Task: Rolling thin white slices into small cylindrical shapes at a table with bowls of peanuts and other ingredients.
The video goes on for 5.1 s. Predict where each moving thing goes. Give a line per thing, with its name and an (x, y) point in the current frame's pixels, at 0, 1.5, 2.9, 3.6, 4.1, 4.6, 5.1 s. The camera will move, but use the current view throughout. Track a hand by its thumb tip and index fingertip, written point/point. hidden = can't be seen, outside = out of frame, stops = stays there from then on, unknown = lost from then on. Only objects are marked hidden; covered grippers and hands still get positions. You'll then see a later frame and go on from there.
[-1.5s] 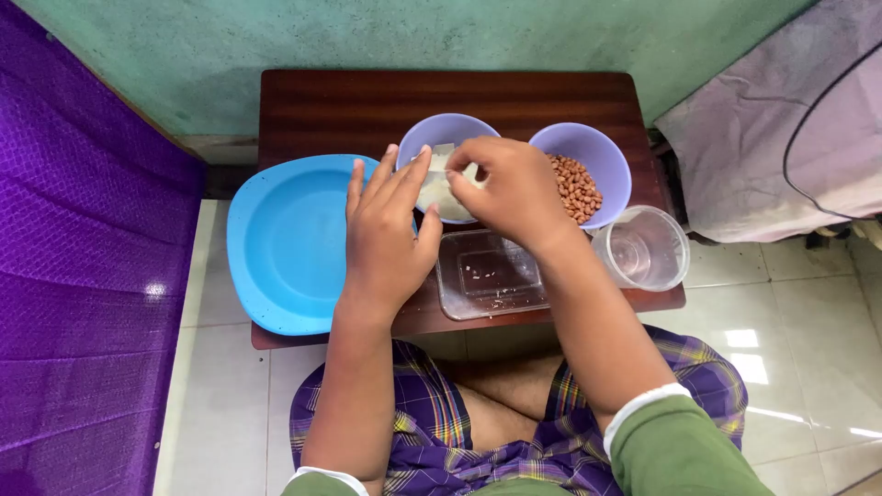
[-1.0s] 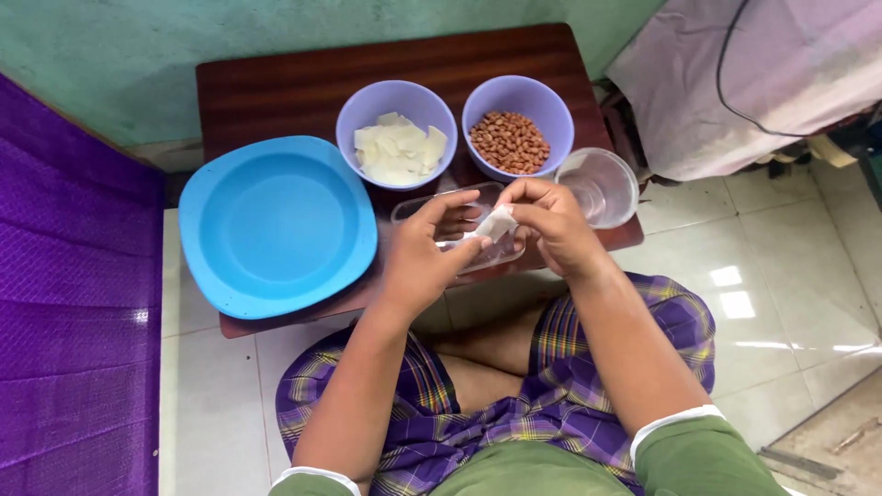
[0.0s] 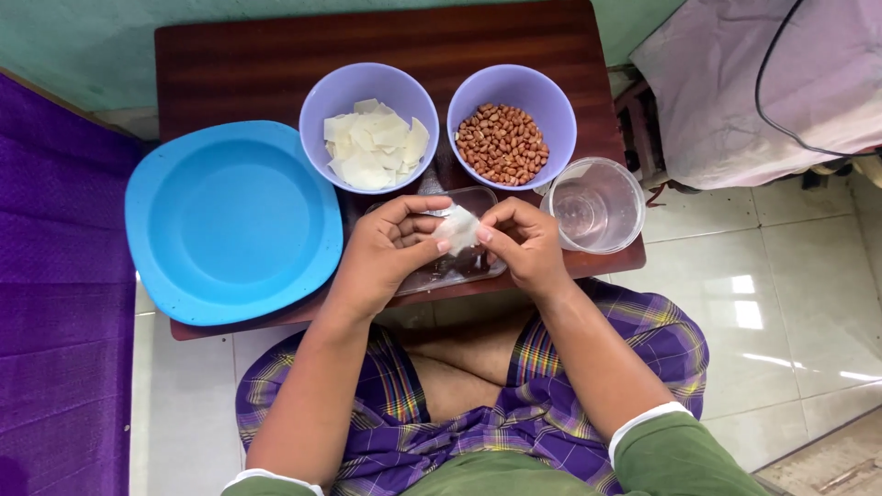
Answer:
right hand: (479, 229)/(481, 231) (465, 246)/(471, 210) (465, 238)/(473, 202) stops

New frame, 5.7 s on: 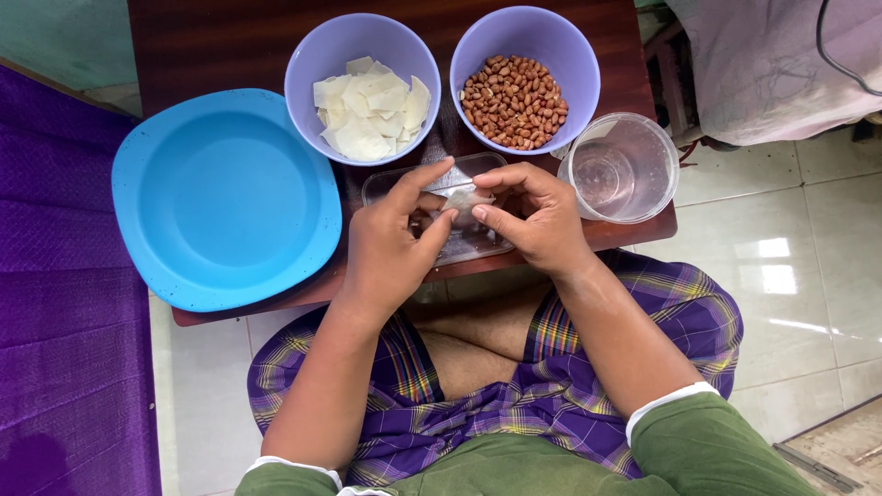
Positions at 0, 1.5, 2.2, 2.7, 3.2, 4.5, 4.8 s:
thin white wrapper slice: (464, 207) (455, 205) (512, 227) (629, 296) (629, 296) (485, 219) (487, 216)
left hand: (446, 217)/(450, 163) (436, 222)/(454, 178) (470, 215)/(483, 194) (534, 184)/(549, 154) (496, 211)/(508, 185) (452, 211)/(452, 203) (452, 210)/(443, 181)
right hand: (476, 212)/(481, 182) (463, 213)/(458, 196) (486, 229)/(472, 225) (595, 147)/(608, 59) (610, 155)/(619, 102) (471, 220)/(464, 201) (474, 213)/(472, 208)

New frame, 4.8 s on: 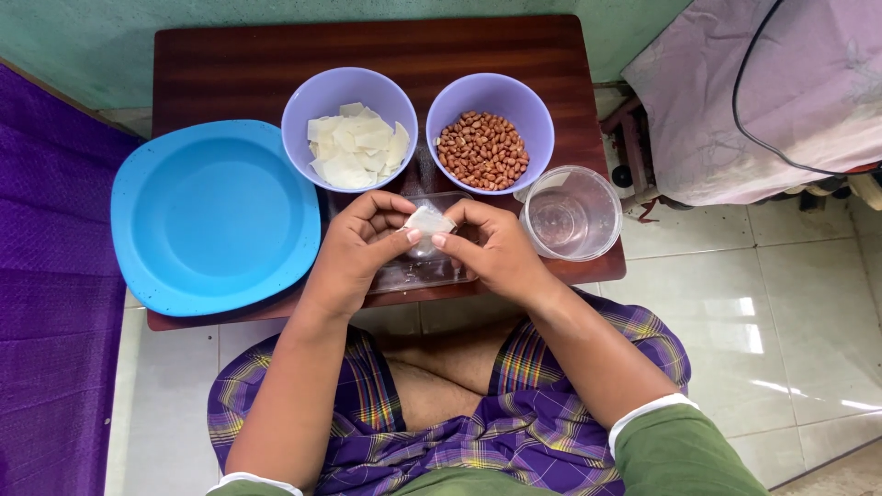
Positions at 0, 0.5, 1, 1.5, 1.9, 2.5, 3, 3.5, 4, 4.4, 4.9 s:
left hand: (418, 233)/(412, 209) (420, 231)/(408, 209) (425, 232)/(411, 211) (424, 230)/(407, 203) (420, 229)/(399, 218) (420, 229)/(388, 227) (425, 231)/(396, 227) (433, 244)/(404, 231) (428, 236)/(399, 226) (421, 227)/(398, 218) (414, 226)/(403, 216)

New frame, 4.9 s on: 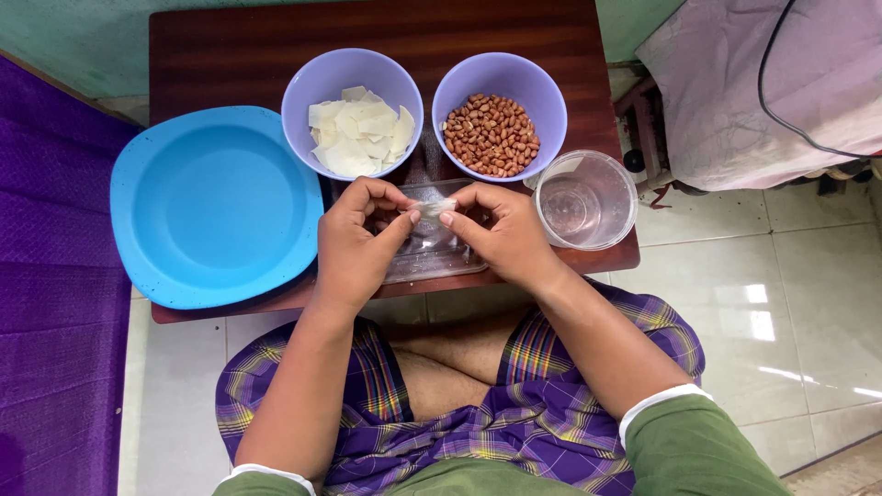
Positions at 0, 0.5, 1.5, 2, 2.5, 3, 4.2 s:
thin white wrapper slice: (433, 212) (422, 227) (424, 230) (431, 236) (438, 242) (438, 242) (432, 236)
left hand: (415, 216)/(404, 205) (386, 224)/(402, 210) (441, 224)/(438, 213) (476, 153)/(484, 149) (470, 144)/(472, 143) (479, 204)/(485, 187) (426, 222)/(421, 218)
right hand: (445, 220)/(445, 215) (431, 244)/(433, 234) (540, 149)/(545, 116) (514, 165)/(513, 157) (512, 166)/(516, 175) (498, 206)/(493, 189) (440, 216)/(433, 212)

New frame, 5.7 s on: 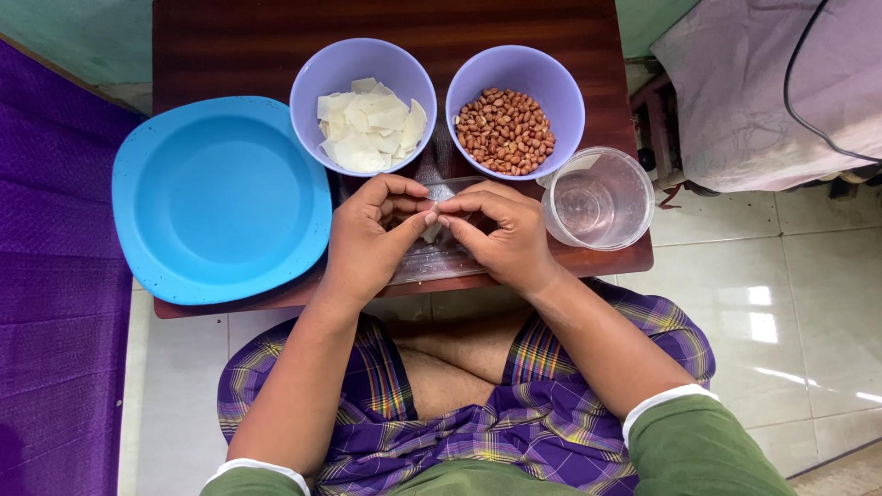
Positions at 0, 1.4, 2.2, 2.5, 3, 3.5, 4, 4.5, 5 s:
left hand: (436, 216)/(426, 195) (428, 226)/(430, 199) (436, 225)/(433, 205) (438, 227)/(433, 207) (435, 230)/(430, 208) (437, 231)/(426, 211) (436, 232)/(428, 214) (435, 230)/(434, 217) (436, 228)/(443, 217)
right hand: (442, 216)/(440, 209) (438, 218)/(440, 213) (438, 219)/(442, 216) (437, 223)/(442, 219) (436, 220)/(440, 206) (440, 228)/(435, 203) (437, 230)/(434, 201) (436, 228)/(435, 197) (443, 229)/(443, 192)

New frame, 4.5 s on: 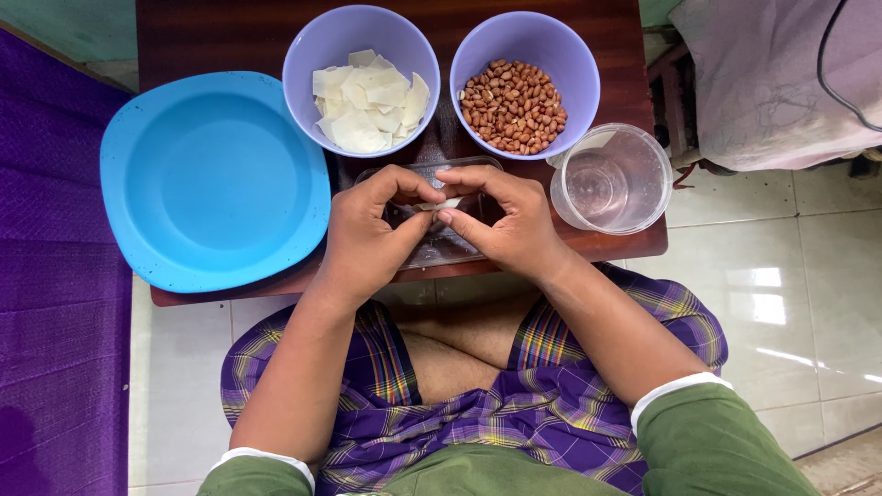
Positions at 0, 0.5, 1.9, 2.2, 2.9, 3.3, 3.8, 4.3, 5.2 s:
left hand: (438, 213)/(437, 200) (439, 211)/(447, 200) (447, 206)/(440, 181) (447, 211)/(440, 185) (448, 216)/(436, 183) (447, 218)/(435, 187) (446, 215)/(438, 195) (449, 215)/(440, 181) (451, 221)/(431, 184)
right hand: (439, 212)/(438, 178) (446, 212)/(447, 172) (448, 212)/(447, 191) (442, 214)/(441, 193) (448, 214)/(443, 180) (448, 215)/(445, 176) (443, 215)/(448, 175) (451, 209)/(461, 166) (446, 210)/(455, 180)

